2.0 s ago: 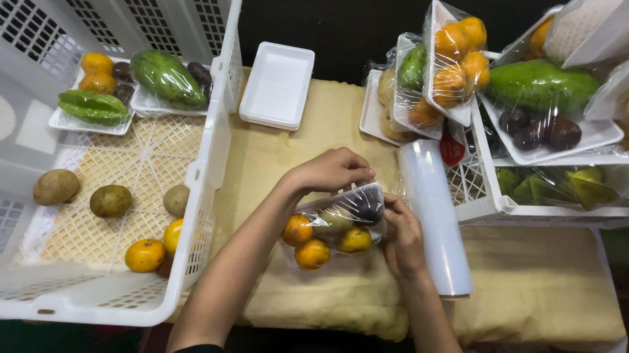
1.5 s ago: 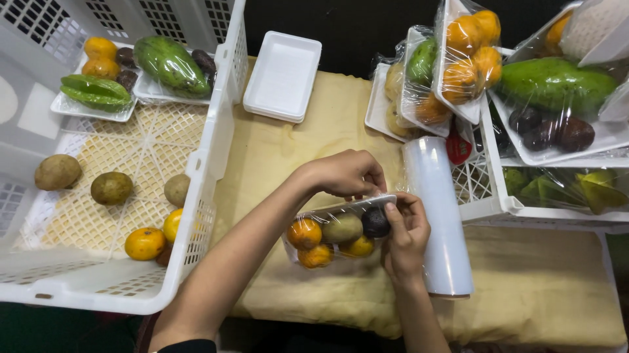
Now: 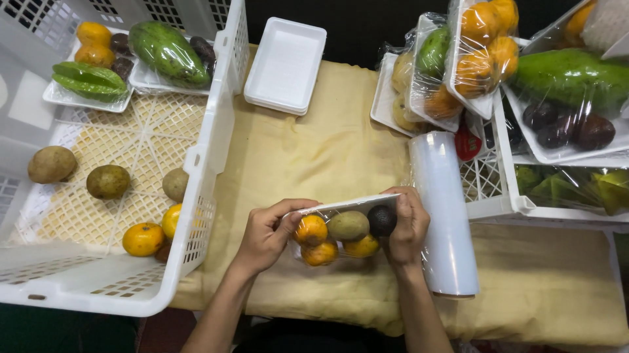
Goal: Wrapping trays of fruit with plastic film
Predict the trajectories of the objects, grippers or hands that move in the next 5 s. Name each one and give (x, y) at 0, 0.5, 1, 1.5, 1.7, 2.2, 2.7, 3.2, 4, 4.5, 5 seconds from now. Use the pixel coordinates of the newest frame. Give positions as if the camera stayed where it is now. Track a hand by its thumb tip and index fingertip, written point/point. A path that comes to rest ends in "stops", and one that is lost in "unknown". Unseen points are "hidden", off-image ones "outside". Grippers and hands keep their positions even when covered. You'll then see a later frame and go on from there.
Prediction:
wrapped tray of mixed fruit: (346, 230) (351, 207) (343, 177) (332, 227) (334, 236) (336, 237) (338, 235) (340, 232) (338, 221) (326, 211) (322, 212)
left hand: (302, 209)/(320, 203) (269, 163)/(292, 150) (302, 160)/(309, 140) (345, 191)/(351, 206) (358, 205)/(355, 209) (303, 195)/(306, 207) (305, 198)/(306, 201) (307, 193)/(306, 197) (299, 177)/(315, 178) (288, 172)/(304, 172) (287, 177)/(303, 176)
right hand: (404, 193)/(382, 196) (409, 181)/(395, 190) (395, 210)/(380, 207) (398, 176)/(385, 162) (372, 182)/(361, 183) (381, 189)/(371, 195) (379, 192)/(376, 199) (390, 197)/(388, 177) (397, 194)/(389, 187) (377, 194)/(375, 203) (369, 195)/(369, 197)

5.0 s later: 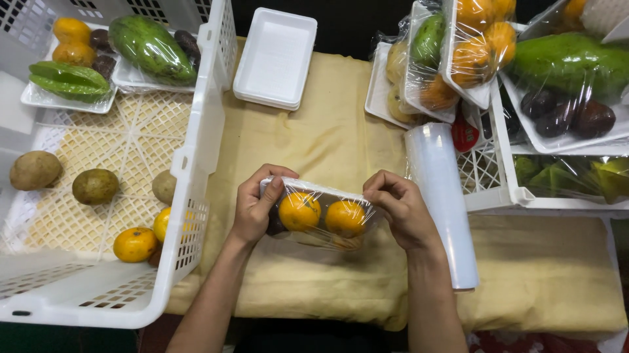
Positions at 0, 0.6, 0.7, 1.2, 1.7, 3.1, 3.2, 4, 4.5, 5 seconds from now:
wrapped tray of mixed fruit: (318, 212) (320, 215) (321, 215) (321, 214) (321, 215) (324, 215) (329, 214) (323, 201) (149, 110) (99, 102)
left hand: (281, 177)/(297, 176) (280, 182)/(295, 179) (281, 179)/(295, 177) (285, 170)/(298, 174) (284, 171)/(293, 182) (271, 164)/(300, 162) (260, 166)/(289, 150) (274, 283)/(262, 194) (49, 77)/(91, 42) (81, 75)/(34, 100)
right hand: (365, 193)/(366, 195) (366, 197)/(365, 182) (368, 198)/(368, 186) (384, 200)/(368, 192) (380, 194)/(356, 193) (384, 189)/(372, 196) (394, 188)/(374, 195) (423, 196)/(375, 180) (338, 135)/(287, 91) (363, 189)/(344, 166)

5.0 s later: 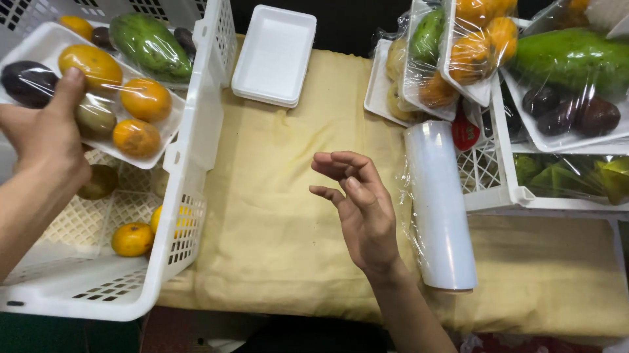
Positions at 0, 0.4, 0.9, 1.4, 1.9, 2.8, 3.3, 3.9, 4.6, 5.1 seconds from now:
wrapped tray of mixed fruit: (93, 96) (125, 121) (130, 125) (131, 126) (143, 122) stops
wrapped tray of four oranges: (477, 41) (477, 41) (477, 41) (477, 41) (477, 41) (477, 41) (477, 41) (482, 30) (488, 20) (375, 175)
left hand: (76, 69)/(31, 94) (125, 97)/(43, 125) (136, 153)/(82, 106) (135, 166)/(155, 104) (161, 164)/(156, 104) (174, 127)/(156, 38) (309, 294)/(342, 268) (457, 49)/(436, 34) (436, 52)/(448, 33) (303, 195)/(326, 174)
right hand: (350, 183)/(333, 160) (336, 188)/(327, 168) (358, 175)/(351, 163) (356, 175)/(351, 165) (356, 172)/(350, 164) (362, 171)/(359, 166) (370, 216)/(364, 194) (470, 171)/(467, 141) (470, 164)/(466, 142) (453, 192)/(431, 161)

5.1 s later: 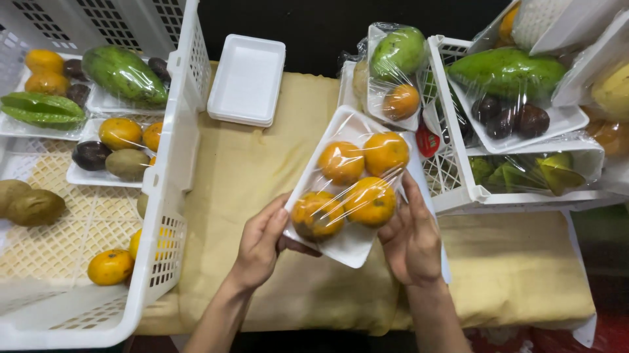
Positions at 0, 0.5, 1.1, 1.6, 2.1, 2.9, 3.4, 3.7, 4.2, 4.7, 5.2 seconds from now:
wrapped tray of four oranges: (348, 186) (326, 225) (323, 243) (317, 211) (310, 214) stops
left hand: (282, 210)/(304, 189) (270, 241)/(274, 227) (322, 216)/(321, 213) (308, 193)/(307, 194) (297, 188)/(294, 192) (312, 195)/(315, 197) (308, 188)/(313, 188) (310, 191)/(316, 187) (303, 192)/(321, 195) (287, 184)/(309, 188) (294, 190)/(294, 188)
right hand: (417, 196)/(398, 170) (354, 222)/(349, 187) (333, 229)/(332, 212) (336, 198)/(339, 201) (337, 182)/(334, 188) (347, 184)/(345, 184) (348, 179)/(354, 165) (348, 180)/(350, 171) (353, 196)/(339, 189) (354, 200)/(328, 199) (354, 194)/(329, 198)

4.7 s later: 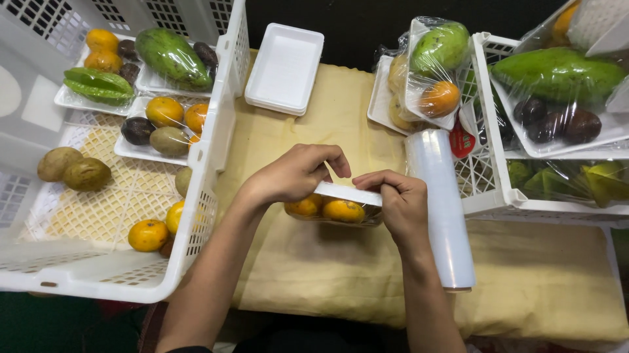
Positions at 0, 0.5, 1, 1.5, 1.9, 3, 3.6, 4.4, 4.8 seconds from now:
left hand: (322, 170)/(342, 177) (330, 176)/(331, 174) (315, 170)/(313, 177) (310, 172)/(309, 172) (309, 168)/(325, 167) (305, 162)/(318, 170) (305, 160)/(316, 169) (299, 162)/(328, 158) (302, 168)/(334, 174)
right hand: (386, 193)/(360, 189) (386, 186)/(360, 188) (389, 183)/(362, 183) (388, 184)/(359, 181) (386, 183)/(355, 178) (328, 202)/(348, 171) (377, 176)/(378, 175) (386, 181)/(380, 165) (386, 187)/(359, 184)

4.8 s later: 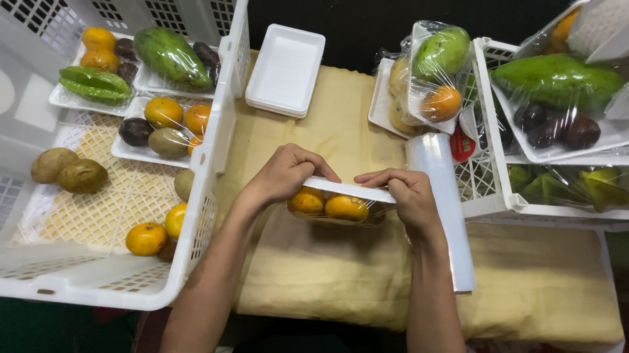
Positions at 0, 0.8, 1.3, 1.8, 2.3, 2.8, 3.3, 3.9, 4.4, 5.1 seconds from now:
wrapped tray of four oranges: (340, 201) (336, 195) (346, 176) (363, 171) (357, 184) (350, 193) (352, 220) (342, 231) (336, 180) (338, 171)
left hand: (307, 172)/(338, 178) (304, 167)/(330, 170) (278, 161)/(279, 141) (356, 219)/(340, 174) (327, 212)/(331, 176) (342, 206)/(332, 181) (331, 177)/(330, 175) (348, 284)/(353, 237) (312, 183)/(332, 144) (325, 146)/(325, 150)
right hand: (390, 192)/(363, 188) (331, 209)/(351, 172) (350, 189)/(376, 163) (403, 179)/(373, 164) (406, 169)/(391, 161) (378, 171)/(376, 173) (377, 157)/(380, 163) (359, 175)/(359, 175) (364, 167)/(357, 167) (368, 142)/(370, 142)

